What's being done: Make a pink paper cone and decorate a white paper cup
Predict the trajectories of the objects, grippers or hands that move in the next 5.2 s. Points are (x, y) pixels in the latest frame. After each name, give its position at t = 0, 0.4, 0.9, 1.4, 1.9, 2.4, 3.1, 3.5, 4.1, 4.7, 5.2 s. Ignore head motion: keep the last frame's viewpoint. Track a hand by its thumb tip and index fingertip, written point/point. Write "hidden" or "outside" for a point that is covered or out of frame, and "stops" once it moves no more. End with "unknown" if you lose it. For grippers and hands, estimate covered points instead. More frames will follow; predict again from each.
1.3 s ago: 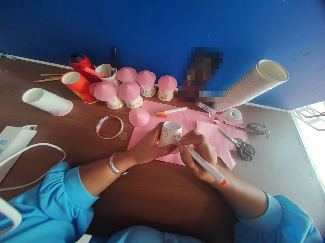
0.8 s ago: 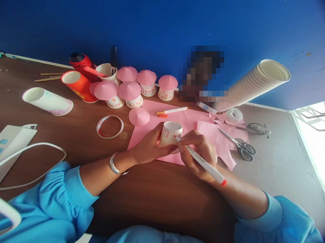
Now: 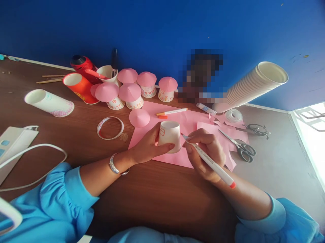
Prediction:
white paper cup with red drawings: (169, 136) (169, 136) (172, 138) (174, 138) (174, 138) (174, 138) (174, 138) (174, 137) (185, 141) (178, 138) (186, 144)
white marker with red end: (208, 160) (218, 151) (212, 142) (209, 141) (207, 140) (223, 139) (212, 141) (205, 140) (208, 158) (203, 154) (209, 151)
red marker cap: (163, 117) (163, 117) (163, 117) (163, 117) (164, 116) (158, 107) (156, 128) (157, 130) stops
left hand: (178, 145)/(174, 130) (174, 148)/(171, 130) (176, 149)/(174, 127) (164, 129)/(163, 118) (164, 116)/(164, 117) (161, 111)/(159, 108) (158, 132)/(160, 130) (163, 149)/(172, 127) (186, 155)/(189, 134) (184, 147)/(172, 128) (177, 147)/(182, 128)
right hand: (186, 146)/(188, 146) (201, 133)/(198, 129) (199, 135)/(202, 126) (198, 133)/(200, 123) (197, 133)/(197, 121) (211, 126)/(203, 122) (202, 131)/(197, 126) (193, 139)/(193, 125) (187, 161)/(195, 136) (181, 154)/(190, 137) (185, 154)/(193, 135)

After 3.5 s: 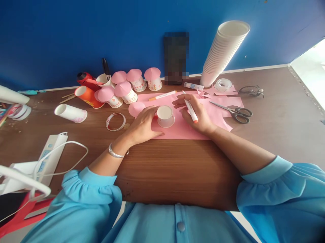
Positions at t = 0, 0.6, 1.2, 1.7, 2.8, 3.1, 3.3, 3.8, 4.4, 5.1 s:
white paper cup with red drawings: (166, 116) (164, 108) (162, 111) (170, 114) (162, 112) (160, 112) (159, 111) (161, 113) (163, 115) (164, 116)
white marker with red end: (191, 111) (189, 120) (189, 121) (193, 117) (196, 115) (205, 112) (205, 113) (192, 124) stops
left hand: (161, 130)/(162, 108) (168, 120)/(171, 106) (172, 120)/(157, 106) (168, 122)/(162, 101) (171, 124)/(168, 112) (168, 121)/(166, 111) (165, 119)/(168, 113) (169, 123)/(174, 118) (172, 130)/(176, 122) (175, 135)/(174, 124)
right hand: (181, 113)/(177, 100) (172, 126)/(176, 106) (171, 126)/(175, 110) (172, 124)/(179, 108) (181, 112)/(182, 104) (194, 105)/(185, 102) (192, 108)/(188, 106) (179, 125)/(174, 119) (182, 124)/(175, 119) (181, 125)/(177, 121)

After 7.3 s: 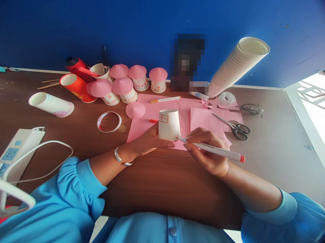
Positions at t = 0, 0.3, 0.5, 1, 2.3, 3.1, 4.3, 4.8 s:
white marker with red end: (211, 148) (208, 152) (207, 154) (207, 154) (206, 152) stops

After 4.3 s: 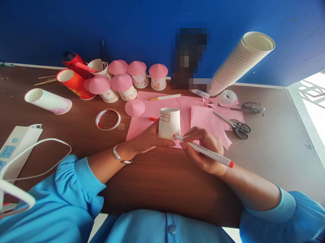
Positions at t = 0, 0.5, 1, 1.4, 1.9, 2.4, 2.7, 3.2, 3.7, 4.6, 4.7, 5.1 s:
white marker with red end: (204, 150) (205, 151) (216, 147) (205, 149) (208, 157) (207, 156) (207, 155) (206, 155) (206, 155) (216, 149) stops
left hand: (177, 146)/(178, 129) (177, 146)/(180, 132) (173, 139)/(180, 124) (176, 147)/(182, 131) (179, 147)/(181, 131) (179, 148)/(182, 130) (178, 147)/(182, 131) (178, 146)/(181, 129) (178, 146)/(182, 131) (172, 141)/(180, 125) stops
right hand: (183, 141)/(187, 145) (183, 144)/(187, 148) (191, 142)/(195, 140) (187, 146)/(187, 143) (185, 148)/(184, 150) (183, 145)/(185, 147) (183, 145)/(185, 147) (183, 144)/(184, 145) (183, 144)/(185, 147) (191, 142)/(193, 143) stops

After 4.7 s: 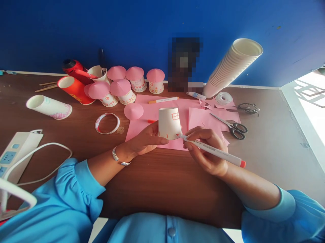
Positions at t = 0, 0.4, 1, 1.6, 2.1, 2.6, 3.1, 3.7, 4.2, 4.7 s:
white marker with red end: (211, 149) (209, 151) (209, 151) (208, 144) (192, 150) (217, 163) (203, 158) stops
left hand: (170, 142)/(178, 126) (170, 143)/(178, 128) (171, 142)/(178, 129) (168, 139)/(176, 124) (169, 144)/(176, 134) (172, 142)/(175, 125) stops
right hand: (187, 143)/(190, 144) (185, 143)/(188, 144) (185, 144)/(187, 147) (190, 136)/(188, 132) (185, 145)/(177, 148) (193, 149)/(182, 137) (183, 147)/(187, 150) (183, 145)/(186, 149) (182, 144)/(185, 148) (184, 147)/(186, 150)

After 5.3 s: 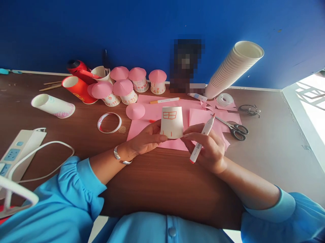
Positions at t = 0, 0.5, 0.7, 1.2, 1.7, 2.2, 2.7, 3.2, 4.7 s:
white marker with red end: (202, 138) (196, 144) (194, 146) (208, 167) (201, 160) (199, 158) (202, 161) (211, 161) (210, 162)
left hand: (168, 138)/(176, 126) (174, 147)/(180, 130) (173, 148)/(181, 132) (169, 142)/(179, 129) (170, 144)/(179, 129) (171, 144)/(179, 128) (169, 142)/(177, 126) (165, 138)/(175, 125) (165, 142)/(176, 131)
right hand: (186, 136)/(183, 137) (185, 142)/(176, 144) (184, 144)/(175, 146) (194, 160)/(183, 150) (187, 150)/(187, 153) (186, 148)/(186, 151) (188, 151)/(186, 154) (190, 152)/(189, 152) (192, 152)/(188, 155)

